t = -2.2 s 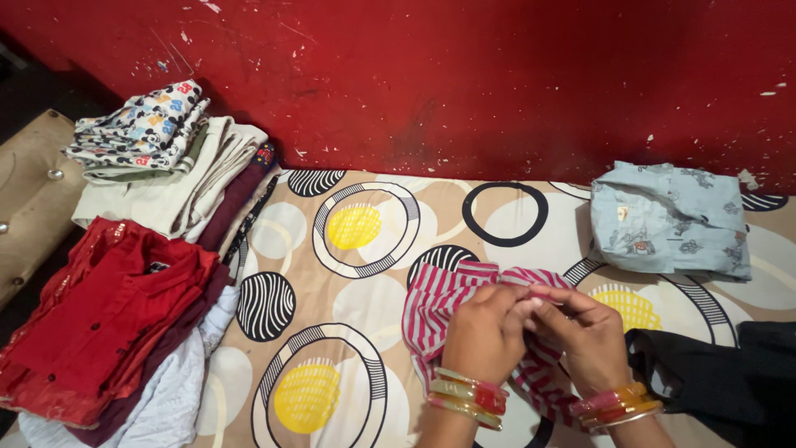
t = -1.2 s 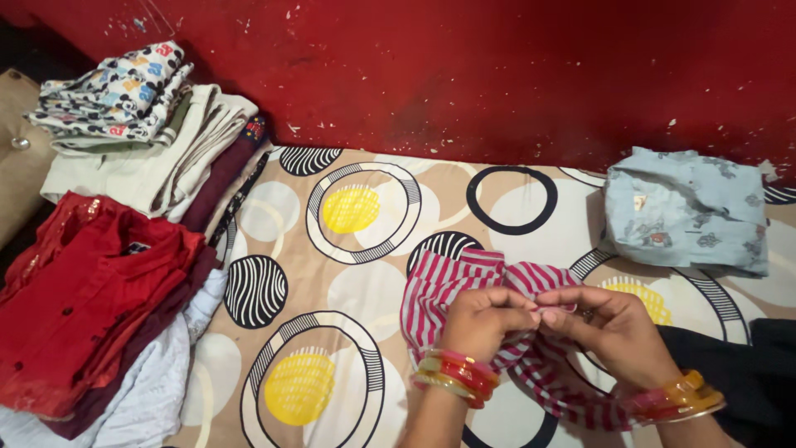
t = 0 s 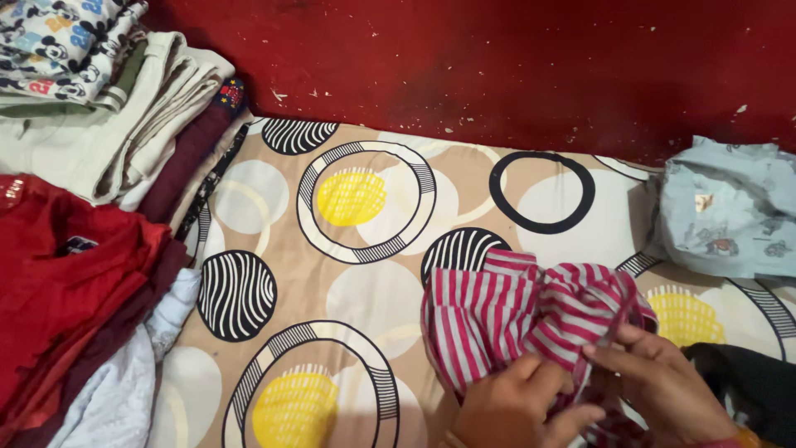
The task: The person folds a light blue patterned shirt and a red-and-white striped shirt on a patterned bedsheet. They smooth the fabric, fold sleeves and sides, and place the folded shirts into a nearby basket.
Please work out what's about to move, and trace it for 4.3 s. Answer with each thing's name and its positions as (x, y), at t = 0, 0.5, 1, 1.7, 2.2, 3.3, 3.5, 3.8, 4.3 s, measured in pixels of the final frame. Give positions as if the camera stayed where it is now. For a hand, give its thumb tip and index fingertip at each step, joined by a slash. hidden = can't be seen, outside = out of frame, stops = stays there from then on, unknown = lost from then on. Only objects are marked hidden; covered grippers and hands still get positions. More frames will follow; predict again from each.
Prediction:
left hand: (577, 400)/(554, 386) (548, 361)/(538, 327) (565, 364)/(556, 340) (546, 356)/(550, 346) (553, 359)/(549, 351) (572, 370)/(561, 344) (571, 367)/(562, 344) (573, 375)/(571, 349) (575, 373)/(568, 353)
right hand: (596, 349)/(586, 339) (603, 348)/(602, 344) (590, 360)/(596, 308) (603, 351)/(608, 320) (609, 348)/(622, 334) (594, 345)/(608, 334) (595, 346)/(593, 332) (601, 338)/(594, 334) (602, 341)/(600, 333)

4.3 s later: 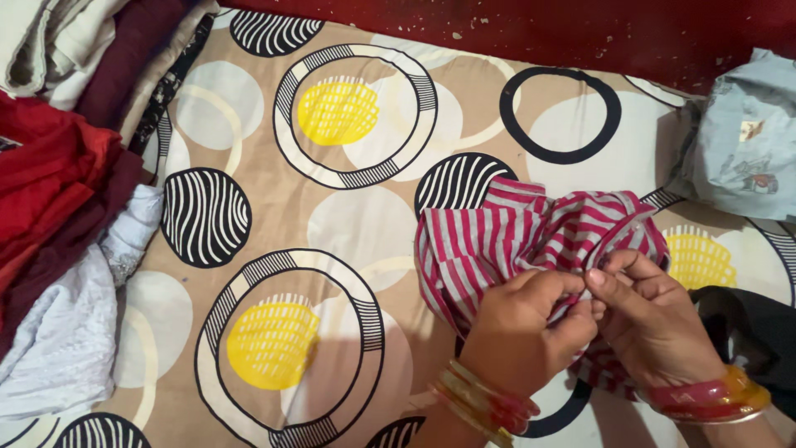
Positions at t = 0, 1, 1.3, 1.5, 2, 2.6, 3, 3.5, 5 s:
red-and-white striped shirt: (540, 264) (540, 265) (542, 267) (543, 269) (554, 260) (552, 252) (554, 255) (560, 263) (555, 253)
left hand: (591, 310)/(582, 288) (562, 295)/(567, 299) (559, 289)/(557, 289) (567, 296)/(564, 295) (560, 303)/(561, 277) (592, 315)/(588, 298) (555, 288)/(553, 285) (520, 263)/(522, 255) (568, 301)/(560, 303)
right hand: (608, 278)/(607, 269) (583, 297)/(595, 261) (591, 301)/(610, 265) (594, 296)/(609, 268) (656, 256)/(674, 239) (608, 281)/(592, 266) (621, 276)/(599, 270) (591, 294)/(577, 285) (608, 290)/(633, 282)

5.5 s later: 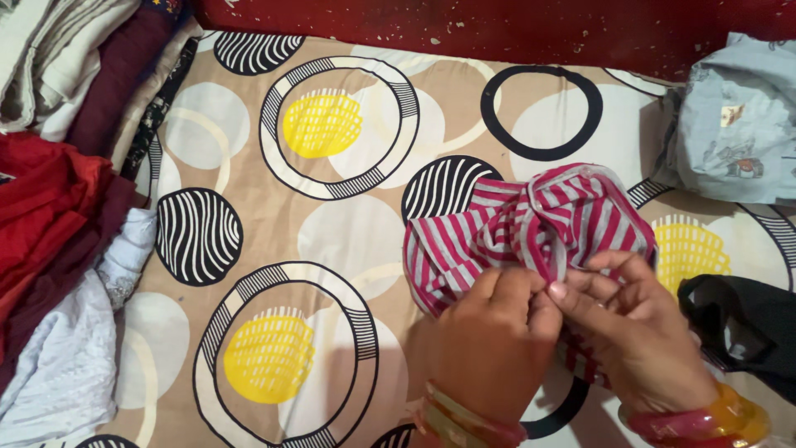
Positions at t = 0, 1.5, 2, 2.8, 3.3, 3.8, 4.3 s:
left hand: (544, 289)/(531, 296) (518, 286)/(515, 286) (525, 275)/(529, 268) (552, 289)/(549, 265) (545, 289)/(542, 271) (545, 287)/(545, 280) (537, 287)/(535, 279)
right hand: (578, 290)/(596, 268) (564, 292)/(585, 269) (561, 288)/(565, 261) (582, 273)/(578, 256) (576, 274)/(573, 254) (580, 280)/(568, 268) (563, 297)/(603, 237)

